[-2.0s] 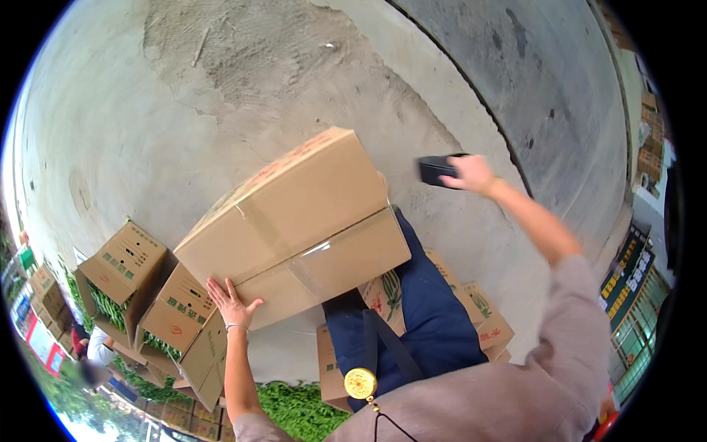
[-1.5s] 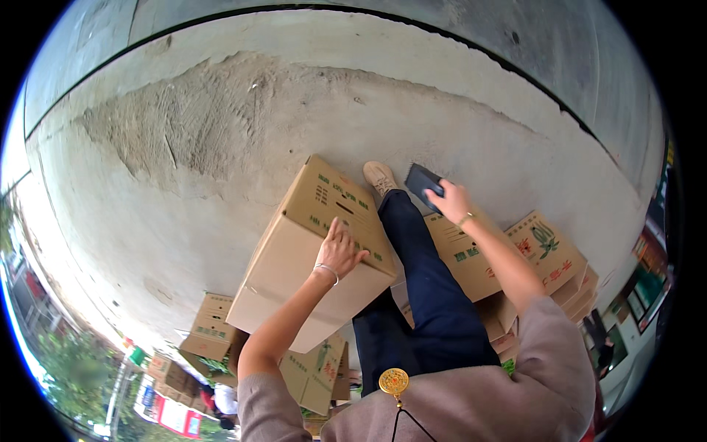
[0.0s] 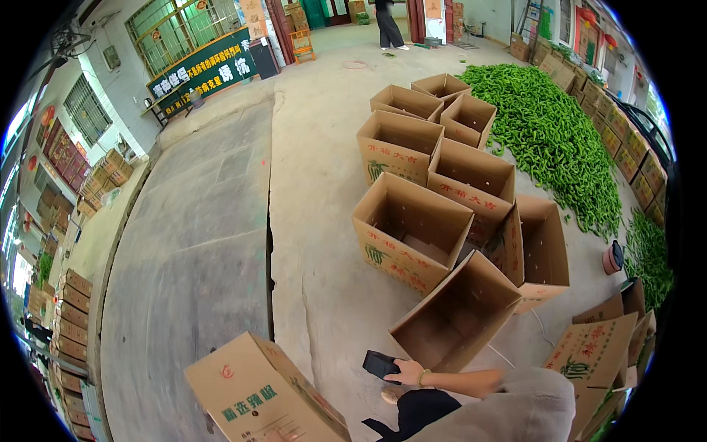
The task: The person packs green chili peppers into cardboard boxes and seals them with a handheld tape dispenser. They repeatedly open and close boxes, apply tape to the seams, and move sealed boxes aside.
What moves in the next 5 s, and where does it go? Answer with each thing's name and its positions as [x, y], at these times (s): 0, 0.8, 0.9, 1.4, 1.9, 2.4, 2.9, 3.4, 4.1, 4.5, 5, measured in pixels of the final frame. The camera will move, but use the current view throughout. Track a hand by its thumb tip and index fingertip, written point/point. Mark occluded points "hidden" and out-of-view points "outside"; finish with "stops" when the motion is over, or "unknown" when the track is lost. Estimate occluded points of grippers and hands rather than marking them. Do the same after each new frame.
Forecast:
black handheld tape dispenser: [382, 366] [338, 341] [322, 333] [301, 317] [265, 341] [269, 317] [270, 315] [336, 312] [339, 312] [328, 290] [311, 326]
printed cardboard pepper box: [268, 398] [280, 335] [275, 333] [263, 317] [259, 323] [258, 319] [279, 320] [283, 332] [278, 272] [280, 268] [284, 284]
left hand: [296, 419]/[282, 415] [293, 359]/[284, 351] [289, 355]/[281, 349] [281, 320]/[290, 324] [265, 345]/[270, 344] [229, 330]/[231, 331] [257, 327]/[259, 330] [259, 344]/[247, 337] [266, 281]/[262, 279] [272, 325]/[286, 326] [272, 314]/[284, 317]
right hand: [385, 379]/[395, 366] [332, 351]/[349, 349] [320, 342]/[337, 341] [300, 324]/[316, 324] [271, 341]/[282, 338] [272, 318]/[280, 315] [270, 316]/[281, 314] [336, 316]/[345, 312] [333, 312]/[349, 317] [322, 298]/[338, 298] [308, 331]/[322, 328]

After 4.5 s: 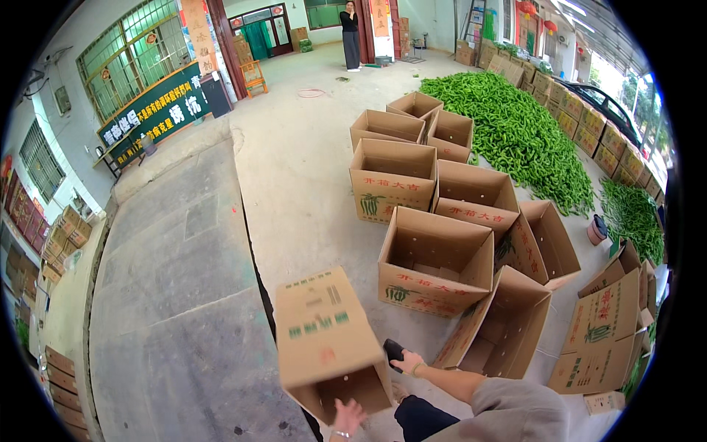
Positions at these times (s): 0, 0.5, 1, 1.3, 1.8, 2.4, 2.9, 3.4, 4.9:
black handheld tape dispenser: [394, 354] [388, 395] [376, 385] [355, 395] [340, 386] [340, 367] [339, 374] [406, 363] [459, 407]
printed cardboard pepper box: [329, 345] [340, 361] [331, 360] [333, 357] [335, 351] [331, 354] [349, 349] [347, 355] [320, 337]
left hand: [343, 408]/[357, 403] [341, 398]/[352, 395] [355, 393]/[369, 388] [344, 400]/[358, 396] [331, 395]/[337, 393] [268, 381]/[271, 383] [314, 384]/[315, 385] [313, 385]/[309, 383] [310, 288]/[312, 287]
right hand: [393, 364]/[406, 357] [390, 401]/[397, 392] [394, 386]/[395, 381] [371, 398]/[372, 393] [349, 389]/[353, 381] [347, 369]/[353, 363] [346, 377]/[352, 370] [408, 368]/[416, 361] [457, 408]/[461, 416]

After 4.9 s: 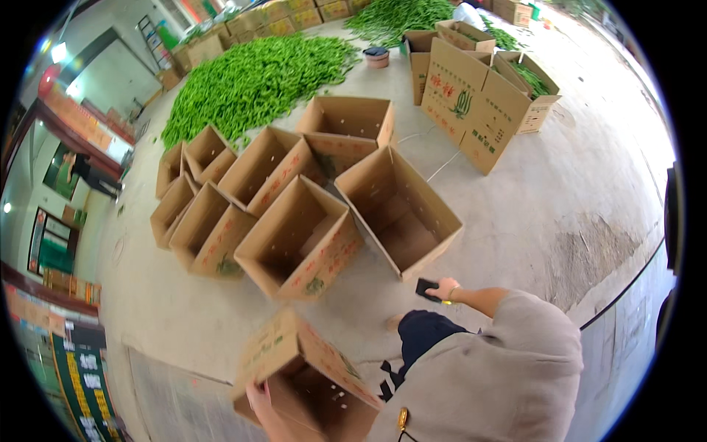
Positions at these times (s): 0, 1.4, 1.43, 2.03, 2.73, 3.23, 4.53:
black handheld tape dispenser: [430, 291] [512, 224] [513, 229] [529, 252] [557, 185] [542, 116] [466, 74]
printed cardboard pepper box: [306, 381] [315, 368] [314, 362] [326, 295] stops
printed cardboard pepper box: [470, 105] [470, 105] [470, 105] [470, 105] [470, 105] [469, 106] [454, 102]
left hand: [254, 375]/[256, 372] [305, 328]/[304, 332] [309, 328]/[307, 332] [440, 266]/[440, 269] [489, 85]/[471, 89] [484, 72]/[467, 76] [450, 76]/[449, 80]
right hand: [429, 294]/[441, 290] [510, 218]/[513, 227] [506, 223]/[509, 233] [532, 244]/[538, 254] [558, 176]/[557, 188] [543, 114]/[546, 115] [465, 78]/[467, 79]

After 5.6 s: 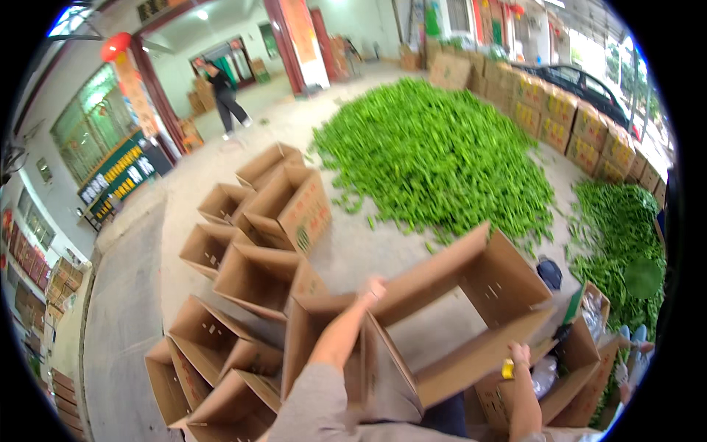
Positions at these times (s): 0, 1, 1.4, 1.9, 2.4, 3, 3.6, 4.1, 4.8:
black handheld tape dispenser: [511, 364] [466, 281] [516, 252] [525, 260] [499, 264] [454, 284] [452, 286] [447, 281] [485, 356]
printed cardboard pepper box: [458, 315] [450, 314] [446, 321] [461, 287] [458, 290] [451, 288] [452, 279] [454, 284] [450, 294]
left hand: [369, 291]/[372, 285] [443, 322]/[427, 314] [434, 335]/[431, 318] [467, 307]/[469, 300] [449, 301]/[440, 278] [445, 308]/[438, 303] [430, 274]/[430, 277] [431, 287]/[418, 277] [441, 318]/[429, 298]
right hand: [501, 343]/[505, 345] [464, 292]/[462, 277] [511, 267]/[518, 254] [514, 266]/[532, 261] [491, 265]/[503, 267] [460, 291]/[464, 282] [456, 290]/[460, 292] [447, 282]/[453, 287] [487, 357]/[491, 358]

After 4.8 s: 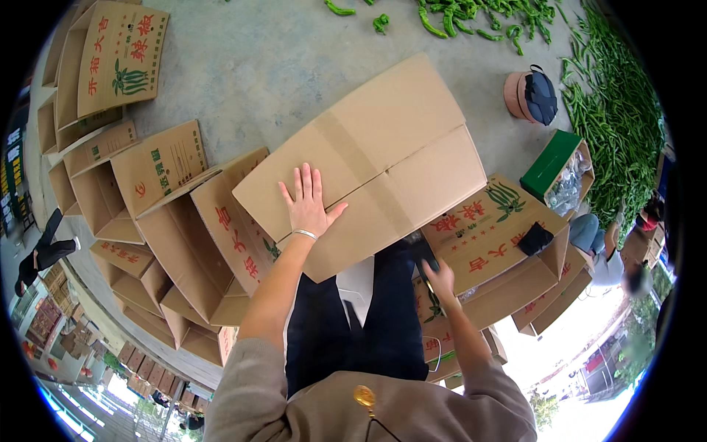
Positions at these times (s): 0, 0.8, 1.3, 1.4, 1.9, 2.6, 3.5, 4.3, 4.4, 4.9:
black handheld tape dispenser: [422, 254] [366, 284] [322, 219] [324, 217] [326, 220] [459, 112] [538, 185] [518, 98] [509, 87] [474, 47]
printed cardboard pepper box: [359, 171] [333, 202] [344, 176] [348, 174] [347, 179] [378, 154] [418, 122] [477, 55] [471, 62] [459, 77]
left hand: [345, 205]/[316, 169] [333, 268]/[338, 262] [291, 214]/[293, 212] [294, 206]/[293, 203] [317, 241]/[282, 226] [383, 213]/[352, 181] [435, 151]/[413, 139] [461, 76]/[467, 84] [442, 61]/[449, 65] [397, 32]/[387, 37]
right hand: [424, 262]/[432, 257] [391, 297]/[393, 272] [333, 226]/[337, 207] [333, 222]/[338, 203] [335, 224]/[339, 204] [467, 119]/[474, 113] [543, 198]/[542, 203] [542, 128]/[536, 117] [533, 111]/[528, 105] [485, 58]/[488, 61]

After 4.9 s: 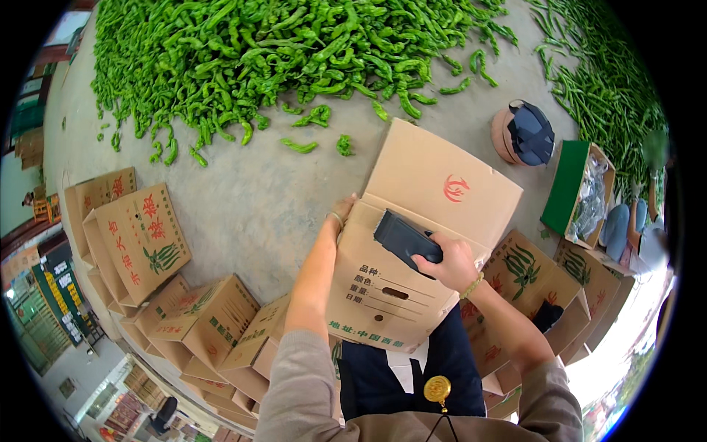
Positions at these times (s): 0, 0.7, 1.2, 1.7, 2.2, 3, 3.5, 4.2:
black handheld tape dispenser: [408, 242] [488, 255] [485, 290] [491, 292] [482, 349] [381, 307] [517, 372] [481, 347]
printed cardboard pepper box: [420, 232] [404, 234] [507, 247] [492, 210] [427, 261] [421, 241] [429, 254] [407, 240]
left hand: [351, 195]/[347, 197] [355, 271]/[328, 234] [507, 225]/[502, 200] [408, 360]/[418, 330] [397, 343]/[395, 334] [337, 238]/[336, 239] [363, 281]/[353, 259] [355, 329]/[359, 322]
right hand: [417, 260]/[429, 243] [486, 268]/[495, 265] [484, 290]/[487, 293] [487, 289]/[496, 286] [482, 370]/[491, 355] [386, 326]/[401, 310] [510, 382]/[520, 373] [482, 350]/[485, 350]

